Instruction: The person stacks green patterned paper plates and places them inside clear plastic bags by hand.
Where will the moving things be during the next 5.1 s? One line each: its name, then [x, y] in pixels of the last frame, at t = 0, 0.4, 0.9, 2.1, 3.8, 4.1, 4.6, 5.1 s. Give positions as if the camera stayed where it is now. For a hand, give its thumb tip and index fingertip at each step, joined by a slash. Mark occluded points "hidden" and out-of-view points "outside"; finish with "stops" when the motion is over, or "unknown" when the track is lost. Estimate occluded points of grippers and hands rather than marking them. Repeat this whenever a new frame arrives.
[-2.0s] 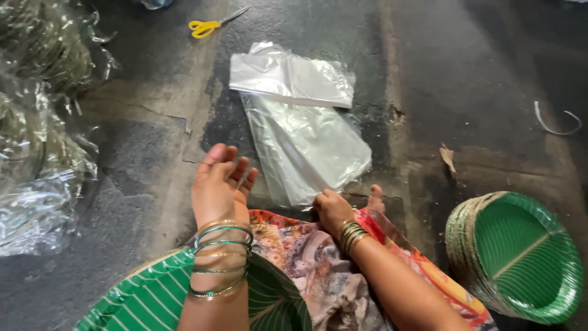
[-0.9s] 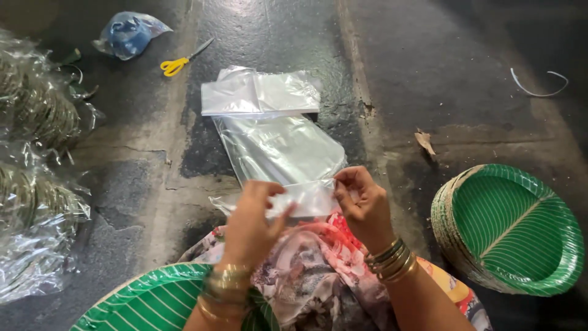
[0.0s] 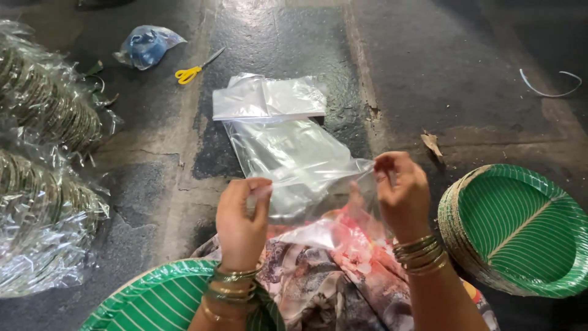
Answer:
clear plastic bag: [317, 198] [316, 204] [313, 215] [327, 178] hidden hidden hidden hidden
left hand: [274, 191]/[270, 186] [313, 222]/[311, 221] [310, 225]/[295, 226] [243, 195]/[246, 179] unknown
right hand: [380, 168]/[380, 163] [319, 223]/[324, 209] [330, 213]/[334, 188] [425, 168]/[415, 139] unknown

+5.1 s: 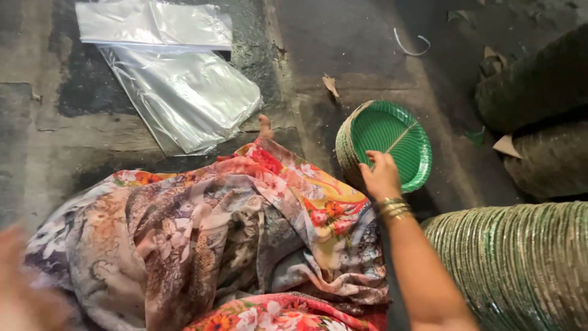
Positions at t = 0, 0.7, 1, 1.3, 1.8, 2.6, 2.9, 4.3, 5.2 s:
stack of green leaf-pattern paper plates: [390, 147] [316, 125] [259, 146] [271, 146] [302, 151] [298, 139] [301, 150] [249, 164] [276, 194]
right hand: [362, 165]/[368, 153] [336, 159]/[331, 139] [303, 187]/[294, 168] [310, 189]/[299, 169] [321, 186]/[306, 161] [323, 183]/[309, 174] [330, 197]/[331, 170] [385, 152]/[394, 129] [302, 262]/[294, 245]

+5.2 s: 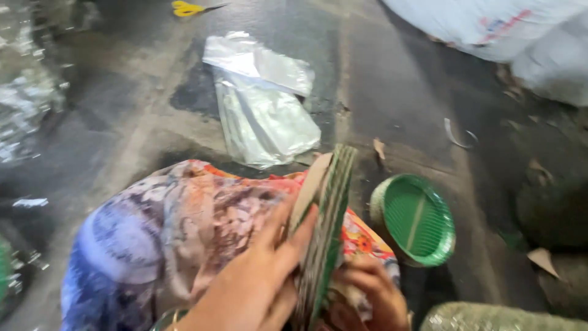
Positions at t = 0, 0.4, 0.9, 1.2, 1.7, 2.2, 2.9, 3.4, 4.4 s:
stack of green leaf-pattern paper plates: [322, 234] [342, 254] [339, 264] [338, 267] [324, 248] [151, 254] [127, 260] stops
left hand: [282, 280]/[309, 209] outside/[366, 273] [323, 319]/[360, 278] [320, 316]/[361, 278] [322, 308]/[344, 276] [50, 321]/[42, 267] [254, 130]/[253, 121] [233, 117]/[231, 108] [234, 130]/[233, 122]
right hand: [336, 299]/[338, 279] [378, 280]/[402, 281] [389, 291]/[408, 291] [391, 298]/[401, 294] [358, 284]/[389, 273] outside [249, 303]/[237, 301] [295, 148]/[317, 138] [299, 116]/[298, 107]

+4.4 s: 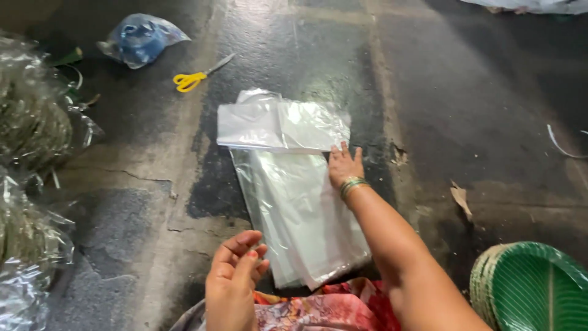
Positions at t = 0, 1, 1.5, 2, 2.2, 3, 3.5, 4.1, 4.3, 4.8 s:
bundle of clear plastic bags: [284, 126] [316, 211] [321, 213] [316, 219] [317, 212] stops
clear plastic bag: hidden hidden hidden hidden [319, 233] [309, 276] [323, 313] [338, 298] [342, 313] [339, 293]
left hand: [253, 249]/[252, 234] [264, 251]/[266, 236] [271, 248]/[272, 233] [232, 241]/[218, 226] [234, 233]/[220, 218] [335, 302]/[333, 284] [330, 312]/[329, 312] [297, 289]/[307, 277] [308, 297]/[324, 271] [224, 279]/[224, 257]
right hand: [337, 166]/[333, 153] [327, 220]/[343, 194] [334, 190]/[339, 184] [332, 275]/[318, 258] [320, 263]/[327, 243] [349, 297]/[350, 290] [365, 302]/[362, 293] [366, 293]/[386, 267] [373, 308]/[374, 313] [423, 303]/[418, 295]

